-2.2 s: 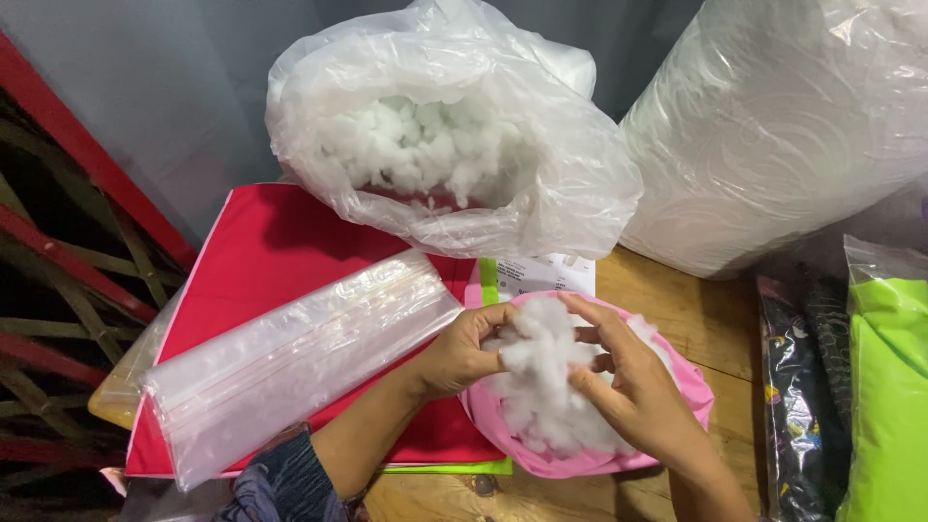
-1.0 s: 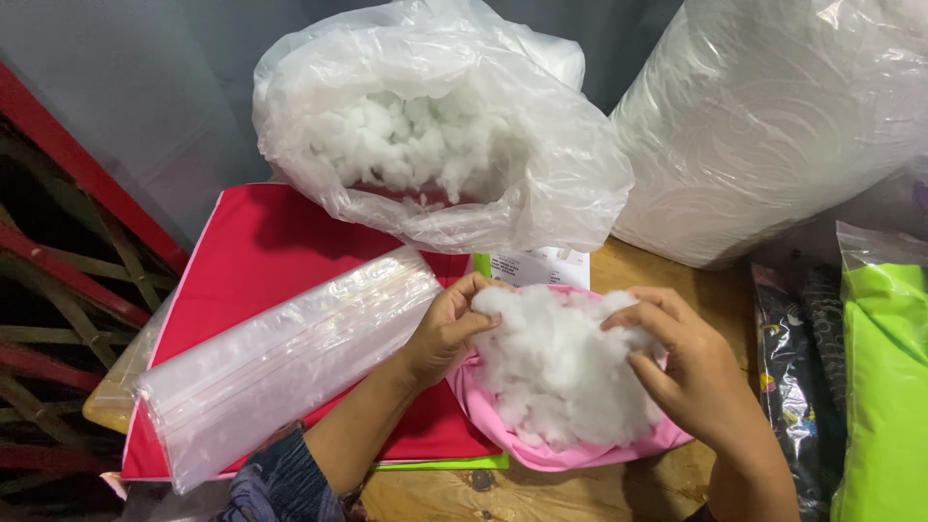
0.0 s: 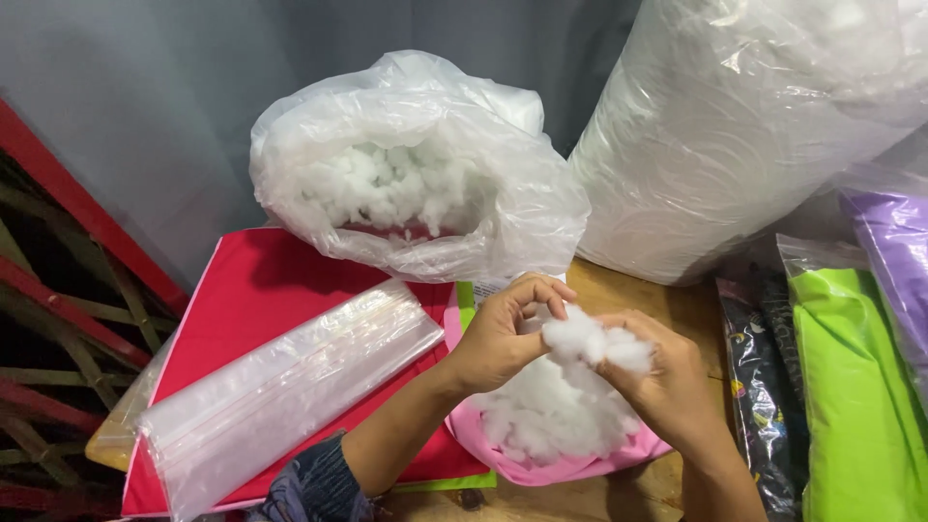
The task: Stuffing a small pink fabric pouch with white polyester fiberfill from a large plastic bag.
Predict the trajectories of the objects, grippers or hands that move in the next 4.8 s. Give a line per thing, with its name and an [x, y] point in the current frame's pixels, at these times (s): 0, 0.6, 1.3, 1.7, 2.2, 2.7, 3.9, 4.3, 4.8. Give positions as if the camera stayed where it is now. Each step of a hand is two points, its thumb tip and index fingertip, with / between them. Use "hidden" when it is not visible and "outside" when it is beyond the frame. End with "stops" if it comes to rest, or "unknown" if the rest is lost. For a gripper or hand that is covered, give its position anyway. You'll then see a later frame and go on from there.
white fiberfill clump: [592, 342] [655, 339] [591, 363] [590, 367] [646, 360] [566, 373] [604, 353] [667, 344] [609, 352]
left hand: [566, 334]/[560, 323] [510, 275]/[489, 270] [531, 352]/[542, 323] [537, 344]/[541, 336] [512, 320]/[520, 316] [533, 354]/[551, 364] [586, 361]/[587, 325] [557, 333]/[548, 315] [567, 357]/[571, 349]
right hand: [586, 359]/[588, 330] [680, 351]/[678, 343] [589, 380]/[584, 339] [587, 366]/[589, 358] [662, 354]/[660, 347] [576, 384]/[559, 360] [607, 333]/[593, 313] [669, 331]/[660, 305] [602, 361]/[602, 356]

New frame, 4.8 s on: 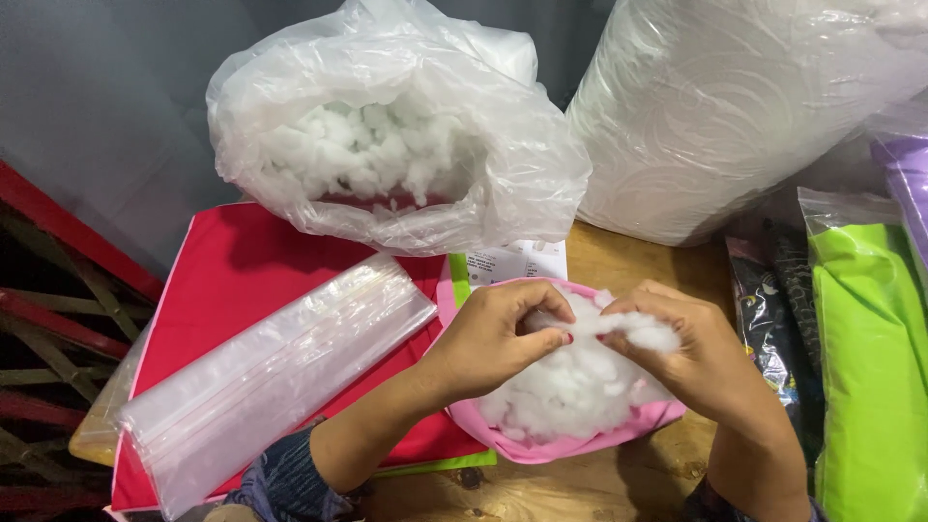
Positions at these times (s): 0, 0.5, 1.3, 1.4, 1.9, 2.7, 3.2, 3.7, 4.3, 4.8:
white fiberfill clump: [609, 331] [669, 336] [571, 349] [571, 349] [659, 319] [631, 322] [612, 316] [751, 322] [574, 348] [647, 300]
left hand: [563, 337]/[567, 329] [550, 308]/[533, 304] [549, 356]/[553, 344] [536, 366]/[535, 358] [589, 350]/[589, 304] [566, 333]/[557, 285] [573, 345]/[565, 320] [500, 300]/[498, 300] [528, 351]/[529, 350] [584, 355]/[573, 315]
right hand: [601, 341]/[602, 335] [679, 337]/[677, 338] [584, 356]/[571, 336] [576, 359]/[563, 336] [640, 317]/[629, 288] [631, 330]/[623, 302] [605, 322]/[611, 324] [725, 311]/[730, 315] [577, 368]/[556, 336] [640, 277]/[618, 253]

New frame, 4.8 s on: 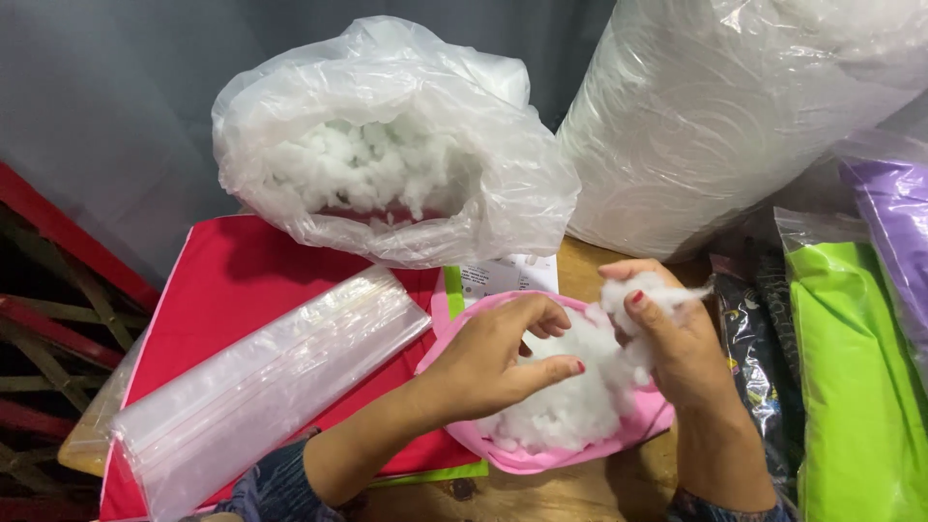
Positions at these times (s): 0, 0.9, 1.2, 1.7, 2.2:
white fiberfill clump: [635, 312] [554, 379] [562, 385] [607, 367] [568, 334]
left hand: [576, 364]/[566, 326] [540, 377]/[547, 367] [520, 383]/[527, 371] [564, 353]/[568, 330] [571, 365]/[562, 337]
right hand: [629, 290]/[608, 267] [575, 393]/[562, 358] [612, 393]/[595, 374] [622, 333]/[608, 307] [583, 314]/[555, 295]

